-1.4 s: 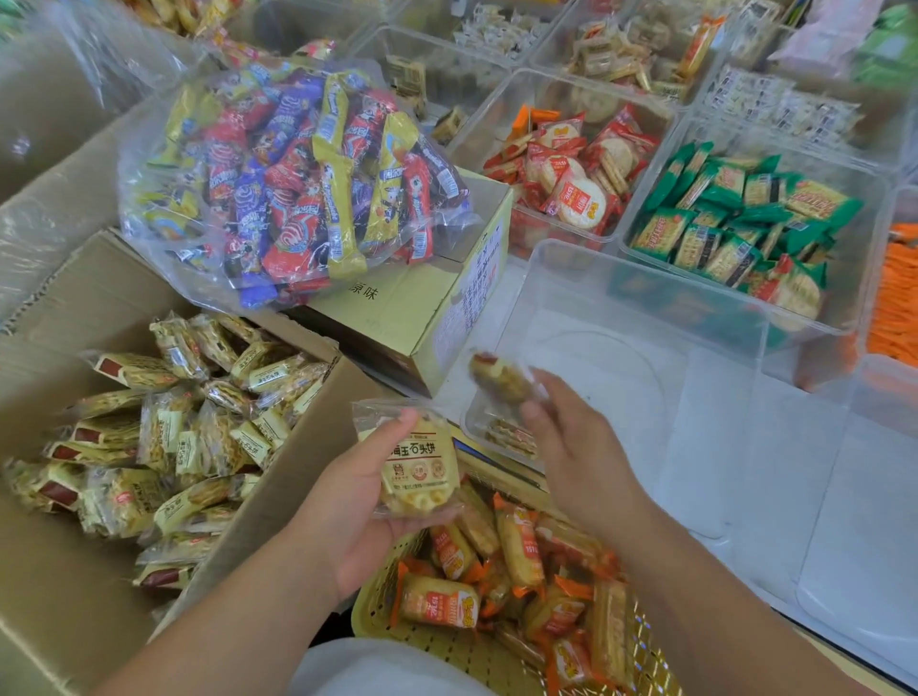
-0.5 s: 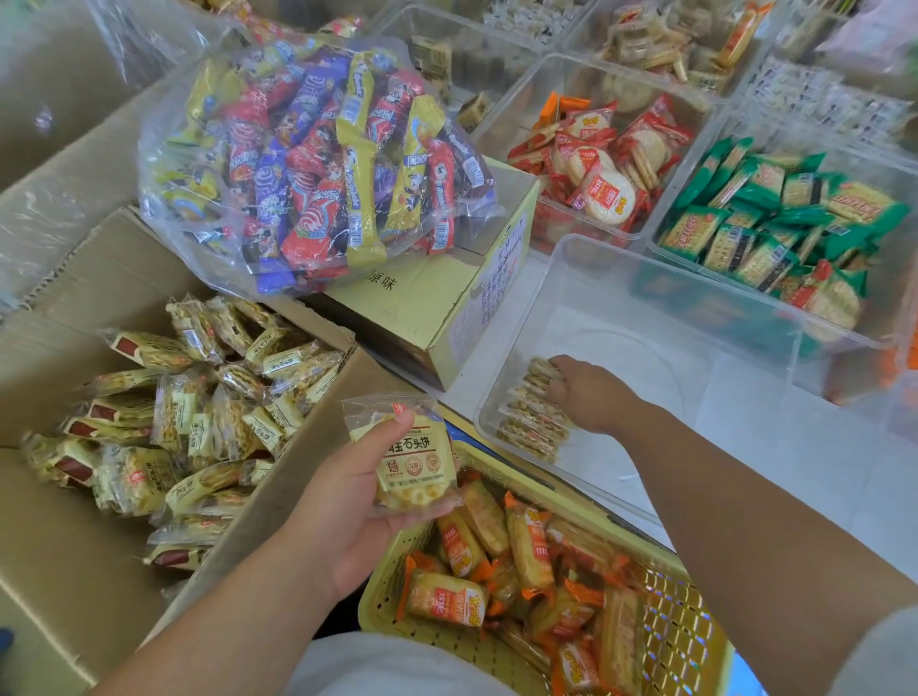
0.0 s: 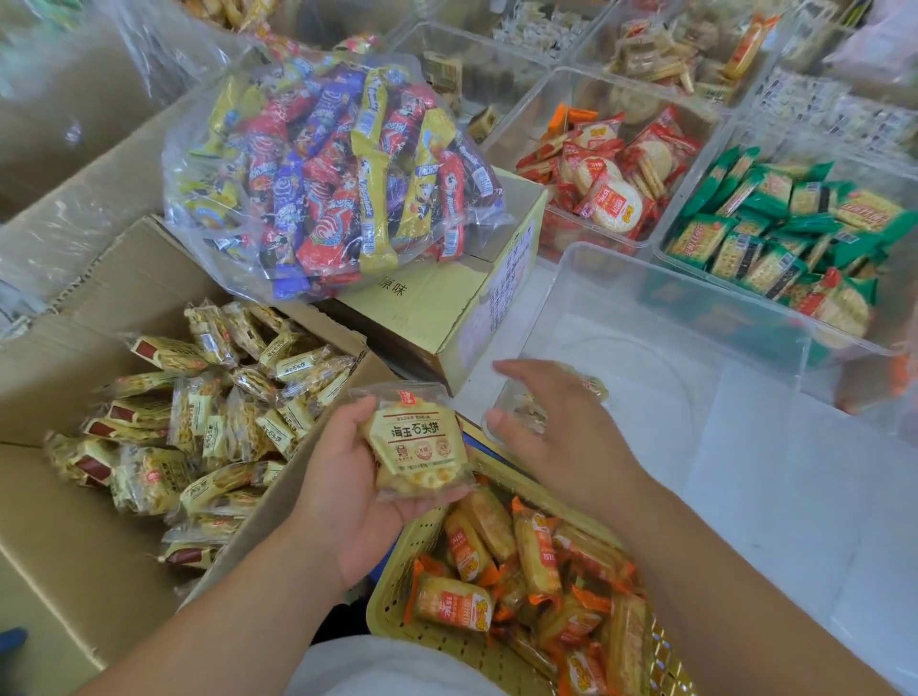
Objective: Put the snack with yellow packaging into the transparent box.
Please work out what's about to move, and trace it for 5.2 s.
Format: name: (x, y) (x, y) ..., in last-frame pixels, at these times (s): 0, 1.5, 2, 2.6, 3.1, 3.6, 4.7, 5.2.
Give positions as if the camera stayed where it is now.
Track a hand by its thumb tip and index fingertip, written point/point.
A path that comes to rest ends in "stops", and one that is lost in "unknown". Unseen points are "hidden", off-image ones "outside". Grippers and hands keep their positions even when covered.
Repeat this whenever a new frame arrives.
yellow wrapped cracker packet: (416, 445) (562, 370) (558, 364) (575, 363) stops
yellow wrapped cracker packet: hidden hidden hidden hidden hidden hidden (36, 492) (295, 490)
yellow wrapped cracker packet: hidden hidden hidden hidden hidden hidden (50, 406) (237, 421)
yellow wrapped cracker packet: hidden hidden hidden hidden hidden hidden (48, 440) (241, 476)
left hand: (379, 397)/(432, 404) (550, 473)/(498, 383) (547, 470)/(505, 380) (208, 501)/(210, 447) (196, 574)/(256, 490) (191, 535)/(256, 483) (20, 523)/(103, 418) (226, 471)/(255, 432)
right hand: (491, 407)/(492, 362) (550, 364)/(546, 356) (539, 364)/(553, 337) (307, 451)/(325, 391) (203, 535)/(230, 501) (207, 532)/(230, 496) (50, 508)/(132, 454) (322, 492)/(335, 463)

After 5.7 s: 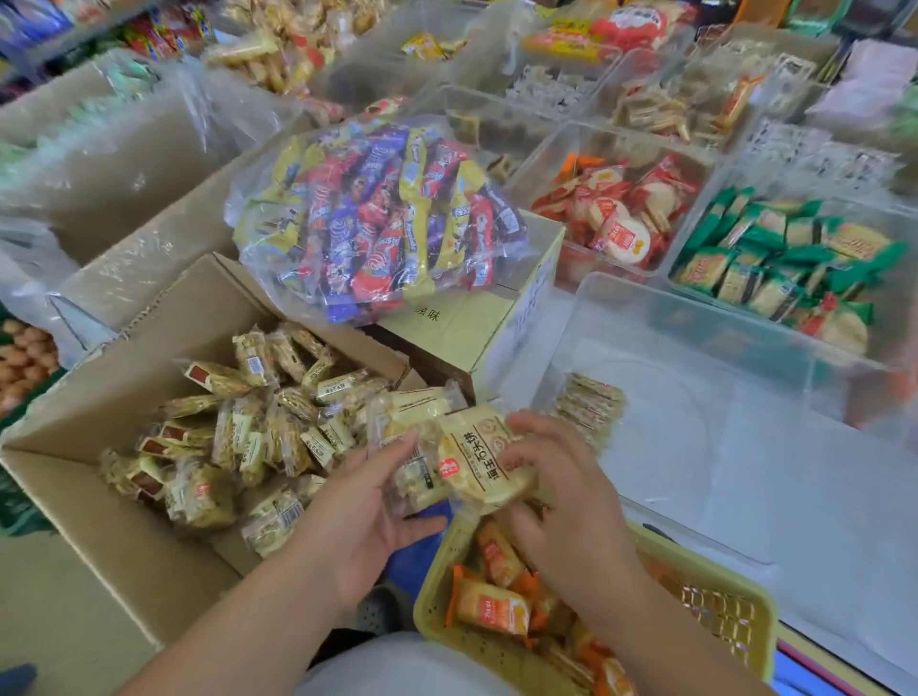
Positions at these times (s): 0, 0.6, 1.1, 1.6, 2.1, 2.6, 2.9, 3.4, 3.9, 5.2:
yellow wrapped cracker packet: (480, 458) (587, 411) (629, 340) (589, 371) (589, 364) (614, 365) stops
yellow wrapped cracker packet: (419, 419) (505, 399) (498, 393) (494, 395) (498, 393) (540, 444) (553, 462) (556, 447) (553, 412) (601, 358)
yellow wrapped cracker packet: (412, 459) (530, 412) (529, 395) (522, 394) (527, 394) (555, 401) (571, 387) (524, 385) (536, 360) (581, 385)
left hand: (419, 438)/(427, 423) (517, 414)/(515, 390) (512, 401)/(506, 387) (503, 404)/(500, 388) (508, 401)/(505, 389) (570, 465)/(536, 406) (530, 409)/(531, 407) (525, 433)/(507, 404) (529, 392)/(513, 382) (551, 381)/(532, 374)
right hand: (506, 501)/(500, 457) (572, 423)/(580, 407) (627, 350)/(626, 338) (603, 361)/(593, 378) (588, 364)/(595, 349) (583, 397)/(543, 407) (582, 423)/(574, 428) (584, 422)/(578, 410) (579, 443)/(567, 402) (614, 363)/(612, 342)

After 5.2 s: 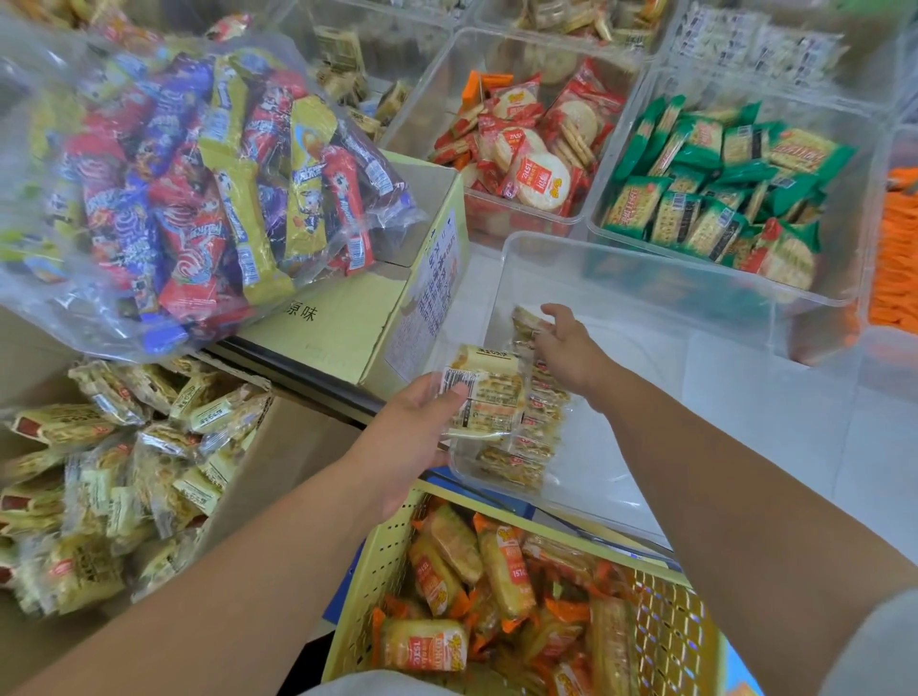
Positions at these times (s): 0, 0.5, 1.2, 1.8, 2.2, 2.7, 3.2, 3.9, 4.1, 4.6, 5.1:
yellow wrapped cracker packet: (483, 395) (482, 396) (476, 357) (511, 431) (579, 295) (536, 320) (536, 318) (545, 321) stops
left hand: (460, 380)/(445, 366) (460, 382)/(436, 360) (460, 384)/(467, 360) (477, 437)/(501, 395) (511, 470)/(464, 378) (506, 463)/(465, 375) (498, 469)/(462, 374) (85, 551)/(45, 504) (123, 516)/(88, 458) (164, 533)/(143, 440) (96, 519)/(98, 443)
right hand: (544, 333)/(541, 306) (538, 356)/(525, 326) (525, 324)/(535, 296) (507, 463)/(499, 406) (594, 306)/(583, 280) (543, 318)/(537, 310) (540, 314)/(542, 291) (95, 637)/(153, 584) (107, 623)/(173, 571) (116, 612)/(166, 560) (121, 614)/(161, 561)

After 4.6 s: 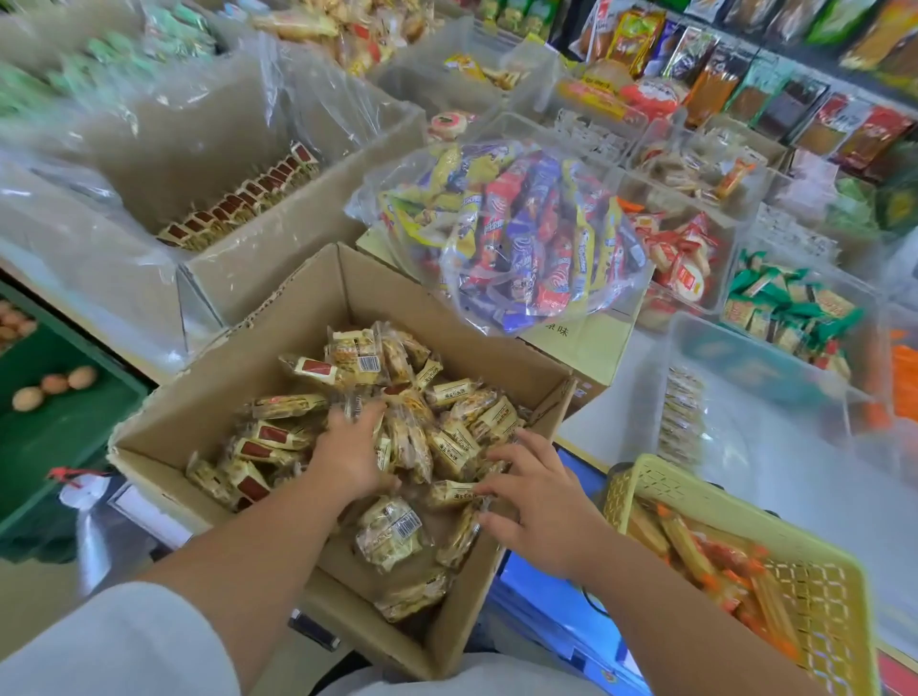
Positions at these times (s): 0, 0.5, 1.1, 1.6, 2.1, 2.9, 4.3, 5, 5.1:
yellow wrapped cracker packet: hidden hidden (481, 486) (684, 435) (734, 419) (665, 358) (728, 359) stops
yellow wrapped cracker packet: hidden (357, 424) (478, 463) (685, 400) (742, 358) (702, 405) (754, 438) (745, 344) (724, 343)
yellow wrapped cracker packet: hidden hidden (472, 475) (671, 410) (731, 365) (692, 414) (737, 446) (692, 431) (695, 430)
left hand: (398, 483)/(381, 402) (367, 456)/(367, 394) (480, 497)/(450, 421) (679, 468)/(716, 392) (724, 371)/(748, 341) (681, 421)/(703, 388) (752, 465)/(754, 418) (682, 409)/(686, 410) (684, 407)/(688, 409)
right hand: (478, 510)/(473, 487) (479, 513)/(471, 487) (508, 562)/(516, 413) (747, 410)/(670, 392) (759, 415)/(740, 395) (681, 367)/(667, 353) (767, 403)/(709, 420) (752, 357)/(739, 333) (736, 356)/(718, 331)

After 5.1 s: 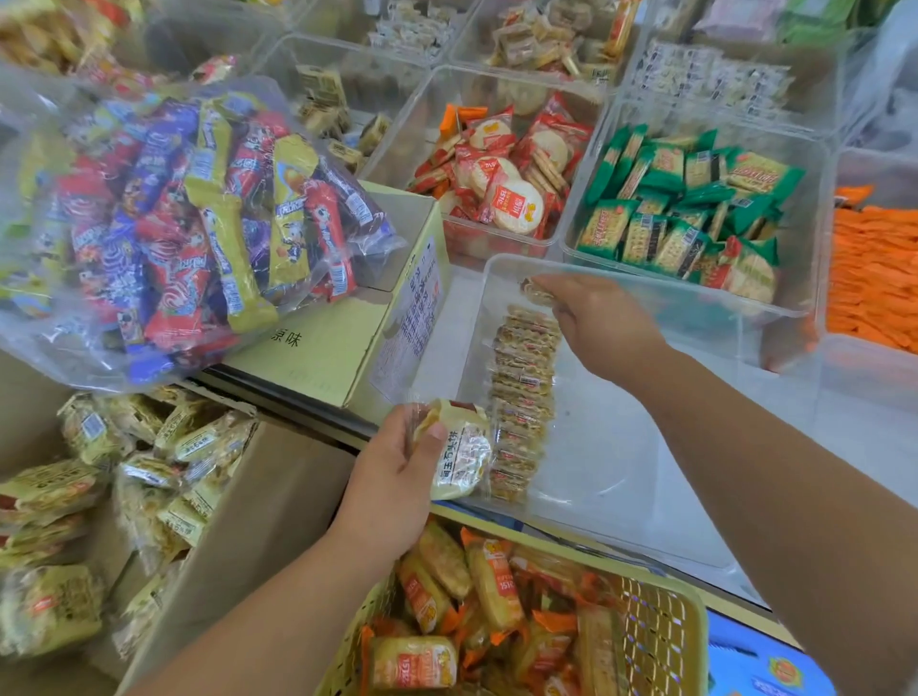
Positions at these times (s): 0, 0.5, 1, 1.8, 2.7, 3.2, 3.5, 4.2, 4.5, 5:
yellow wrapped cracker packet: (539, 293) (519, 306) (530, 304) (526, 305) (533, 309) stops
yellow wrapped cracker packet: (455, 449) (455, 453) (455, 450) (468, 452) (499, 417) (467, 406) (482, 413) (531, 431) (599, 447) (559, 499)
left hand: (435, 420)/(448, 418) (437, 427)/(447, 415) (440, 419)/(451, 413) (448, 420)/(465, 420) (478, 383)/(470, 348) (438, 381)/(457, 382) (451, 379)/(472, 387) (499, 439)/(530, 429) (489, 493)/(459, 422) (483, 497)/(450, 426)
right hand: (564, 305)/(539, 274) (541, 313)/(513, 284) (538, 296)/(558, 306) (527, 288)/(557, 321) (546, 318)/(550, 312) (567, 365)/(531, 394) (549, 366)/(511, 400) (503, 462)/(507, 413) (600, 464)/(590, 430) (568, 500)/(575, 497)

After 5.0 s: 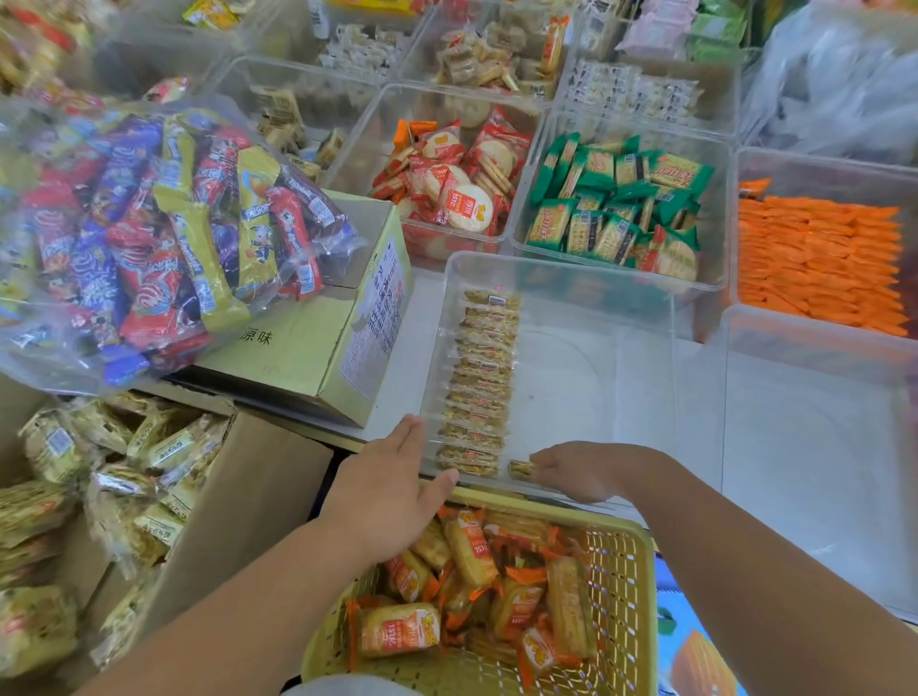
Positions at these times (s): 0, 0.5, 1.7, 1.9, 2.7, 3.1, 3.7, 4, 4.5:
yellow wrapped cracker packet: (32, 630) (32, 630) hidden hidden outside outside outside outside (47, 675)
yellow wrapped cracker packet: (126, 629) (126, 629) (126, 629) (126, 629) (115, 646) (178, 636) (38, 612) (4, 605) (143, 591)
left hand: (454, 466)/(420, 408) (457, 466)/(422, 406) (26, 617)/(23, 567) (47, 646)/(53, 607) outside outside outside outside (49, 594)/(75, 589)
right hand: (532, 467)/(541, 468) (516, 454)/(525, 468) (92, 636)/(148, 558) (92, 633)/(158, 558) (63, 660)/(78, 602) (156, 621)/(148, 585) (32, 642)/outside outside (168, 639)/(130, 528)

